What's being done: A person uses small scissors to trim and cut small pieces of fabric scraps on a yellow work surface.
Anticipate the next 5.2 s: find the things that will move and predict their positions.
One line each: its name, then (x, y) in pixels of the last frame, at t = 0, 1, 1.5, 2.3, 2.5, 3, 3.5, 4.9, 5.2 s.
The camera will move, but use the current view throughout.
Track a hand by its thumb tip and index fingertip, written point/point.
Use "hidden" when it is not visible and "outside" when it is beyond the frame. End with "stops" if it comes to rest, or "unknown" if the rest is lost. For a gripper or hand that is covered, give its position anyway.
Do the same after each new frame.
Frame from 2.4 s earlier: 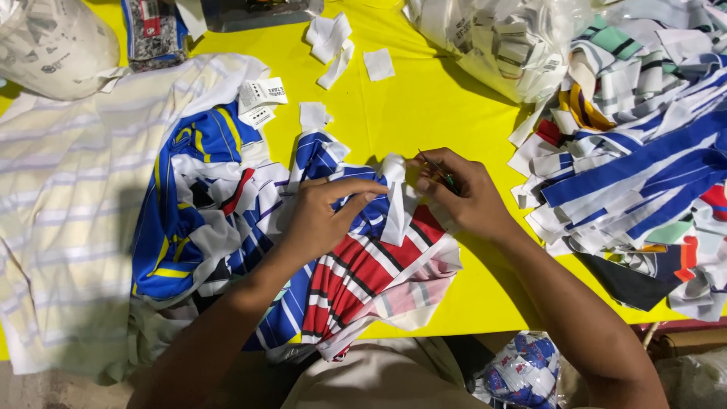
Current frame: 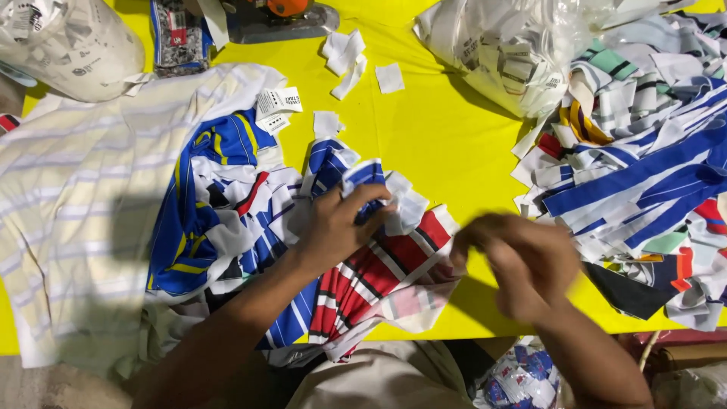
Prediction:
small thread scissors: hidden (441, 201) (452, 194) (424, 202) stops
left hand: (391, 212)/(388, 197) (381, 195)/(390, 182) (380, 192)/(391, 190) (388, 203)/(396, 189) (390, 207)/(398, 193) (392, 208)/(402, 197) stops
right hand: (495, 241)/(464, 237) (409, 213)/(402, 202) (420, 198)/(416, 188) (413, 203)/(400, 192) (410, 205)/(399, 194) (408, 205)/(396, 196) stops

